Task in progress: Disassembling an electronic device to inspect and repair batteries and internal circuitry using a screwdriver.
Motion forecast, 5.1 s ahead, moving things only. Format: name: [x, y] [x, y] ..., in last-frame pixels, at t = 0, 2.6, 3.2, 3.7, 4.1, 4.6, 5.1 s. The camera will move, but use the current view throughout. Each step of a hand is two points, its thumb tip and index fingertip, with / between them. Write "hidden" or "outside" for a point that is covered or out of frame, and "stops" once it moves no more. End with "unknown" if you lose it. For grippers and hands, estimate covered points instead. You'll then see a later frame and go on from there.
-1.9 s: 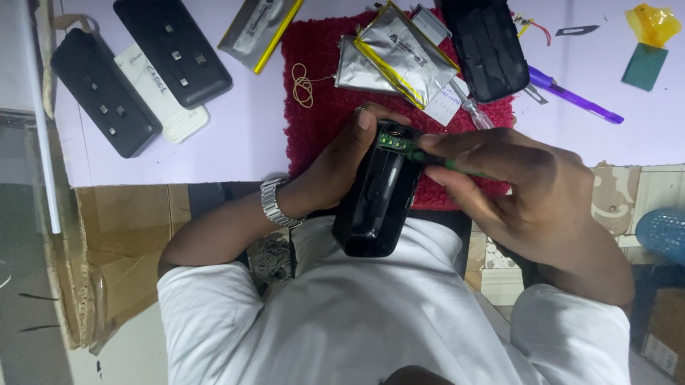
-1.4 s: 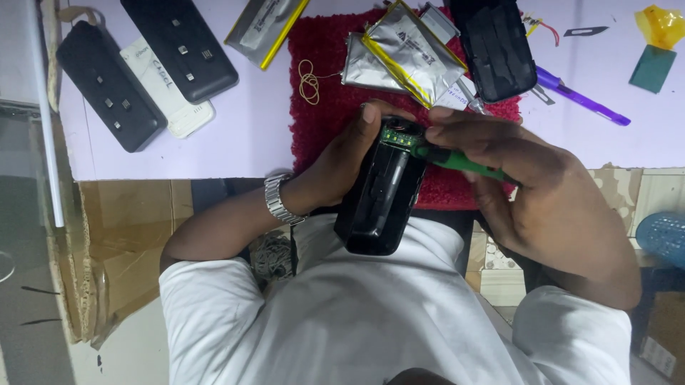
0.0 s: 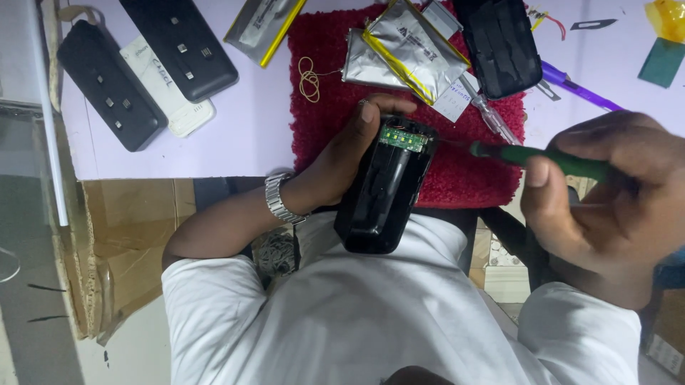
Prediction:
green-handled screwdriver: [519, 156] [607, 3] [594, 24] stops
small green circuit board: [404, 139] [405, 133] [394, 133] stops
right hand: [531, 156]/[565, 144] [622, 24]/[641, 12] [394, 147]/[406, 105] [405, 149]/[412, 120] [415, 137]/[421, 160] [411, 142]/[418, 165] [396, 147]/[426, 168]

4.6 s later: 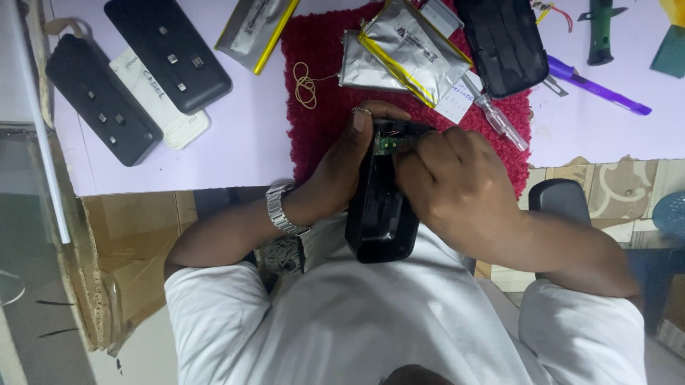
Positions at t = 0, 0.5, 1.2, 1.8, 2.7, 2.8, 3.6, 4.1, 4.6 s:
black power bank casing with built-in cables: [385, 192] [383, 192] [387, 192] [370, 184] [388, 174] [386, 174] [389, 194] [391, 186] [385, 170]
small green circuit board: [392, 143] [390, 145] [388, 145] [364, 147] [381, 116] [381, 117] hidden hidden [380, 114]
left hand: [358, 117]/[405, 121] [353, 119]/[401, 121] [348, 122]/[396, 115] [300, 139]/[368, 111] [377, 137]/[368, 116] [370, 128]/[364, 133] [383, 140]/[386, 102] [374, 136]/[390, 97] [358, 122]/[361, 80]
right hand: [409, 149]/[417, 173] [394, 156]/[426, 176] [400, 151]/[422, 174] [386, 193]/[413, 134] [405, 168]/[405, 93] [406, 171]/[405, 98] [407, 164]/[411, 93] [406, 162]/[406, 95] [402, 165]/[406, 95]

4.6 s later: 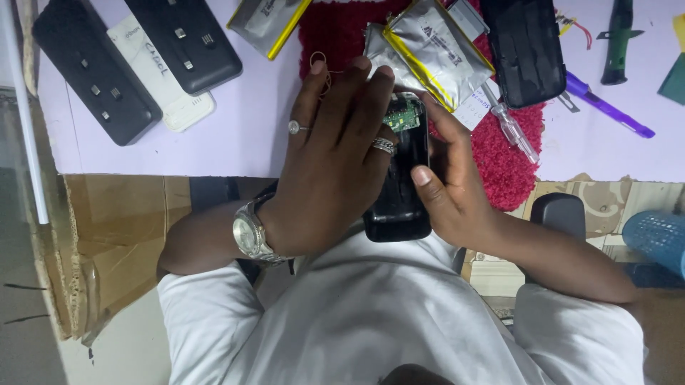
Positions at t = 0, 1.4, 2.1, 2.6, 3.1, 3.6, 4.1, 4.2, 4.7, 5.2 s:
black power bank casing with built-in cables: [400, 175] [403, 184] [383, 175] [420, 150] [432, 139] [403, 127] [409, 120] [414, 123] [402, 126] [403, 125]
small green circuit board: [401, 118] [416, 135] [374, 90] [410, 198] [372, 113] hidden hidden hidden hidden hidden
steel scalpel blade: [568, 103] [568, 103] [568, 103] [568, 103] [568, 103] [568, 103] [568, 103] [568, 103] [568, 103] [566, 128]
left hand: [378, 124]/[387, 81] [397, 146]/[398, 141] [362, 88]/[355, 95] [389, 210]/[395, 172] [438, 232]/[439, 155] [388, 146]/[395, 96] [391, 153]/[393, 96] [395, 159]/[395, 100] [383, 165]/[380, 110] [388, 164]/[382, 108]
right hand: [420, 173]/[428, 100] [425, 167]/[430, 101] [414, 168]/[410, 100] [426, 204]/[470, 110] [438, 218]/[477, 123] [436, 169]/[443, 147] [398, 191]/[407, 179] [400, 195]/[412, 181] [479, 145]/[527, 156] [576, 130]/[568, 102]

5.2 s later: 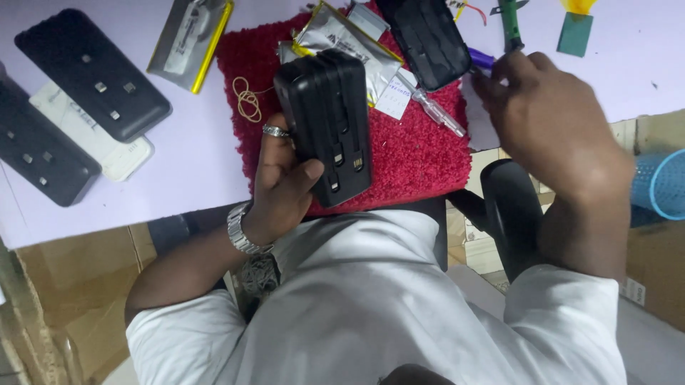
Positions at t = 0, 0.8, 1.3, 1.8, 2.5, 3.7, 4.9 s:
black power bank casing with built-in cables: [326, 126] [335, 127] [323, 120] [327, 123] [329, 127] [345, 130] [369, 164]
steel scalpel blade: [476, 99] [484, 132] [420, 160] [339, 196] [339, 191] hidden hidden
left hand: [319, 164]/[305, 115] [323, 155]/[319, 112] [306, 150]/[314, 107] [316, 150]/[315, 108] [329, 167]/[314, 120] [334, 172]/[312, 107] [347, 206]/[347, 139]
right hand: [486, 98]/[474, 75] [503, 146]/[484, 133] [400, 233]/[426, 229] [346, 208]/[343, 219] [346, 192]/[350, 210] [402, 223]/[405, 214] [432, 134]/[407, 99]

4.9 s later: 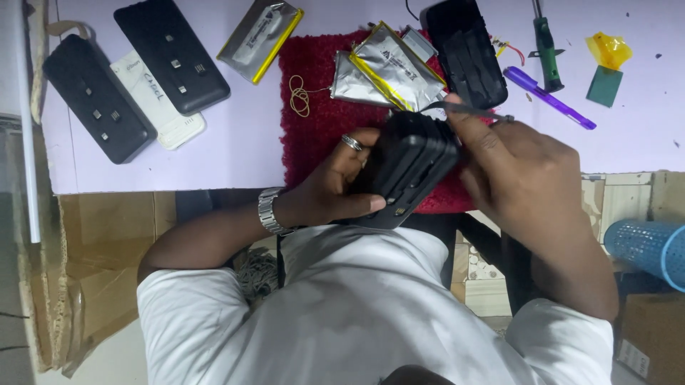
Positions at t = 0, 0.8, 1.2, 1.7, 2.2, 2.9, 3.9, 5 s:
black power bank casing with built-in cables: [407, 169] [414, 188] [407, 172] [407, 185] [404, 214] [403, 219] [375, 165] [377, 170]
small green circuit board: hidden [427, 142] [398, 117] [415, 141] [420, 178] hidden hidden hidden
steel scalpel blade: hidden hidden hidden hidden hidden hidden [388, 215] [395, 203]
left hand: [380, 204]/[390, 143] [388, 223]/[403, 170] [392, 211]/[395, 150] [393, 231]/[408, 174] [404, 257]/[402, 177] [410, 251]/[425, 161] [360, 148]/[342, 88] [368, 167]/[353, 98]
right hand: [470, 150]/[455, 113] [529, 144]/[465, 151] [423, 215]/[434, 144] [444, 178]/[452, 151] [470, 182]/[467, 177] [416, 154]/[416, 167] [400, 230]/[403, 237] [400, 208]/[404, 232]

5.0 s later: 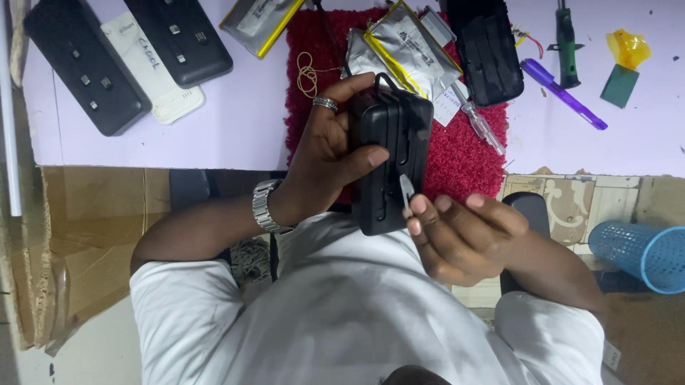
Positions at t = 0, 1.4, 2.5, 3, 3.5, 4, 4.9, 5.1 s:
black power bank casing with built-in cables: [391, 158] [381, 152] [377, 159] [397, 184] [390, 192] [388, 192] [379, 198] [387, 193]
left hand: [383, 155]/[370, 79] [365, 125]/[365, 74] [355, 115]/[370, 83] [395, 169]/[404, 114] [398, 178]/[407, 121] [401, 155]/[410, 116] [378, 172]/[405, 136] [391, 209]/[402, 143]
right hand: [412, 199]/[415, 225] [410, 207]/[434, 232] [492, 99]/[487, 95] [457, 154]/[419, 152] [438, 204]/[428, 178] [418, 198]/[401, 200] [442, 181]/[428, 138] [426, 224]/[428, 157]

